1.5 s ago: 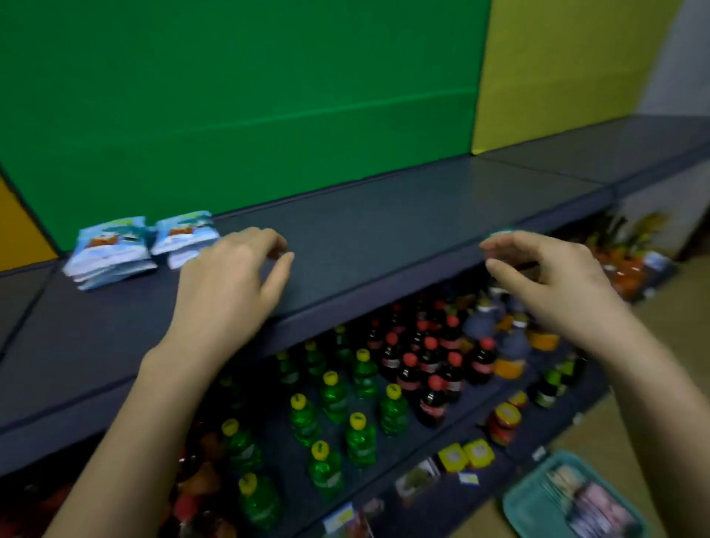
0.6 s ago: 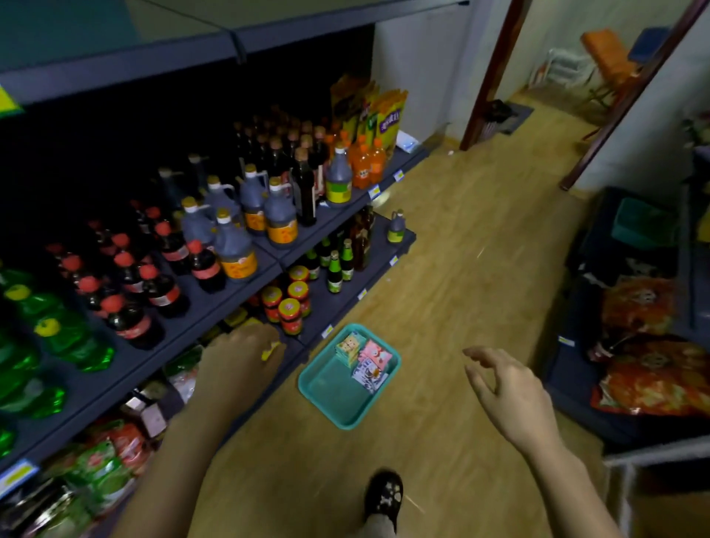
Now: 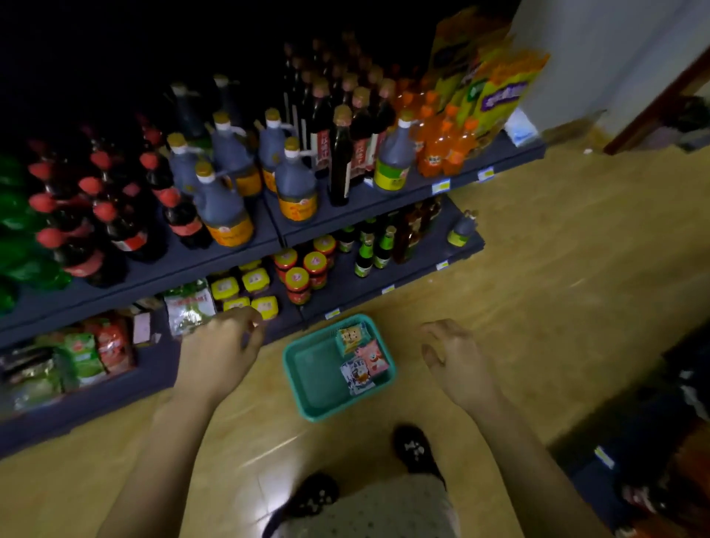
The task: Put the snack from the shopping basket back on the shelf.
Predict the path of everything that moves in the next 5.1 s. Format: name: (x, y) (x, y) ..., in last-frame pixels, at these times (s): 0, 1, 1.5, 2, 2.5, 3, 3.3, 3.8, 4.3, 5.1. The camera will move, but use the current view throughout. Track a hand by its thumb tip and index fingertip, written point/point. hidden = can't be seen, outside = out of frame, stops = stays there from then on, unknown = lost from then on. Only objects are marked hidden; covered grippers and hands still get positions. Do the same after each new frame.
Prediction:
stack of lavender snack packets: (356, 376) (356, 376) (353, 379) (355, 377) (353, 372) (307, 341) (263, 310) outside hidden hidden
stack of lavender snack packets: (357, 374) (358, 373) (353, 374) (360, 364) (382, 352) (374, 314) (361, 266) (133, 256) hidden outside
left hand: (262, 319)/(260, 318) (334, 374)/(333, 375) (349, 377)/(350, 378) (347, 372)/(350, 378) (359, 373)/(350, 372) (313, 336)/(297, 337) (268, 309)/(254, 299) outside unknown
right hand: (427, 352)/(416, 332) (360, 368)/(365, 366) (349, 375)/(358, 362) (354, 366)/(358, 358) (378, 350)/(380, 346) (370, 312)/(369, 309) (359, 263)/(355, 257) (88, 251)/(89, 223) unknown

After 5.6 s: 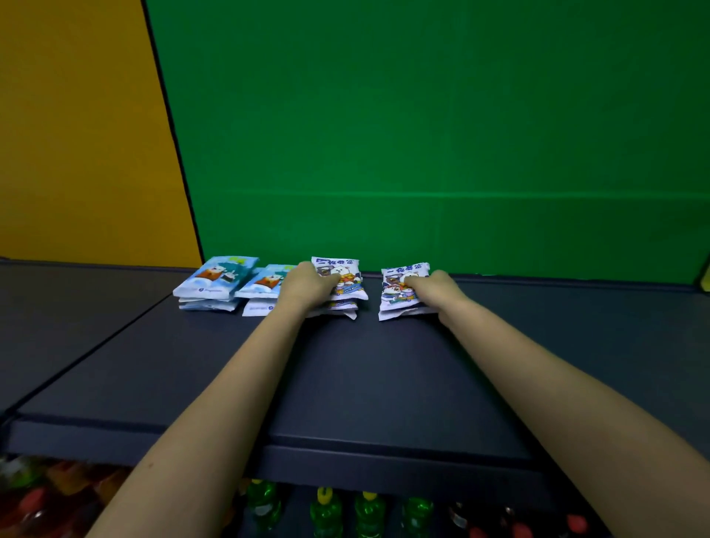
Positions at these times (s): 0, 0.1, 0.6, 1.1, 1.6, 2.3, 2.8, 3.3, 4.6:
left hand: (338, 274)/(322, 288) (336, 272)/(316, 275) (386, 290)/(375, 287) outside unknown
right hand: (402, 277)/(415, 284) (404, 277)/(422, 282) (562, 321)/(559, 311) outside unknown

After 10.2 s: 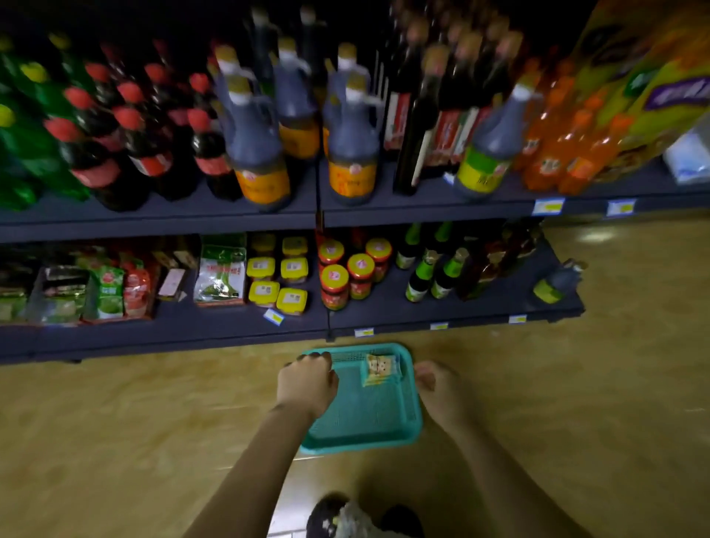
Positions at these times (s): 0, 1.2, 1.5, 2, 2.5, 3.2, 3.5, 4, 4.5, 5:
stack of teal and yellow snack packets: (380, 369) (380, 369) (380, 369) (380, 363) (379, 373) (362, 346) (338, 312) hidden hidden hidden
stack of teal and yellow snack packets: (382, 366) (380, 361) (376, 354) (397, 379) (413, 380) (399, 356) (393, 316) outside hidden hidden
left hand: (333, 363)/(327, 361) (349, 368)/(348, 367) (348, 369)/(348, 368) (375, 355)/(370, 344) (384, 381)/(371, 372) (365, 347)/(365, 343) (345, 317)/(339, 304) unknown
right hand: (415, 378)/(411, 367) (376, 359)/(376, 366) (370, 350)/(373, 356) (390, 387)/(403, 370) (413, 377)/(407, 375) (397, 354)/(392, 348) (394, 315)/(386, 303) outside unknown

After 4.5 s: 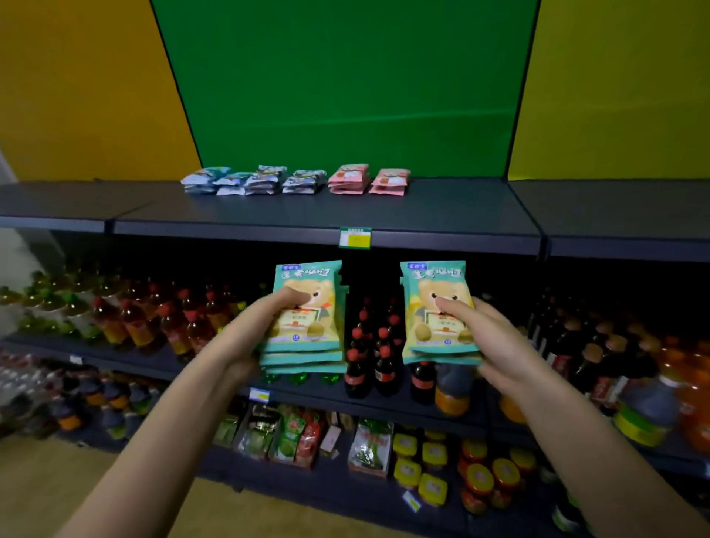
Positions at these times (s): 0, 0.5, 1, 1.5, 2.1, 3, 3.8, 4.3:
stack of teal and yellow snack packets: (305, 316) (375, 193) (435, 168) (440, 185) (453, 178) stops
stack of teal and yellow snack packets: (438, 312) (461, 197) (478, 169) (476, 184) (485, 182) stops
light blue snack packets: (205, 176) (205, 176) (205, 176) (205, 176) (205, 176) (205, 176) (210, 176) (191, 173)
light blue snack packet: (233, 179) (233, 179) (233, 179) (233, 179) (233, 179) (233, 179) (239, 180) (216, 169)
left hand: (311, 302)/(320, 318) (378, 182)/(380, 187) (439, 157)/(437, 161) (433, 165)/(421, 165) (286, 155)/(285, 158) (213, 170)/(199, 168) (223, 178)/(210, 169) (196, 170)/(186, 157)
right hand: (433, 300)/(426, 298) (454, 187)/(447, 193) (472, 163)/(473, 167) (479, 170)/(490, 182) (340, 156)/(342, 155) (225, 163)/(235, 162) (221, 178)/(247, 167) (202, 165)/(223, 159)

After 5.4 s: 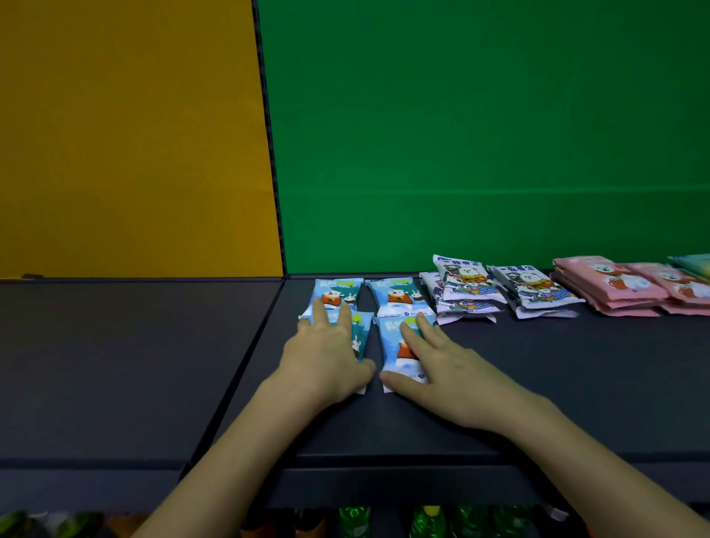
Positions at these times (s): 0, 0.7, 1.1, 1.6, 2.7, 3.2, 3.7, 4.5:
lavender snack packet: hidden hidden hidden hidden (462, 282) (455, 282) (477, 282) (524, 361)
lavender snack packet: hidden hidden hidden hidden (524, 284) (517, 285) (566, 287) (592, 351)
left hand: (372, 353)/(348, 292) (348, 293)/(340, 282) (323, 285)/(314, 275) (318, 320)/(321, 301) (493, 270)/(448, 266) (482, 281)/(434, 261) (502, 274)/(450, 256) (589, 408)/(541, 337)
right hand: (377, 372)/(393, 314) (379, 302)/(387, 294) (378, 290)/(380, 291) (349, 324)/(367, 317) (507, 280)/(522, 282) (502, 284)/(520, 270) (556, 279)/(560, 255) (590, 385)/(557, 324)

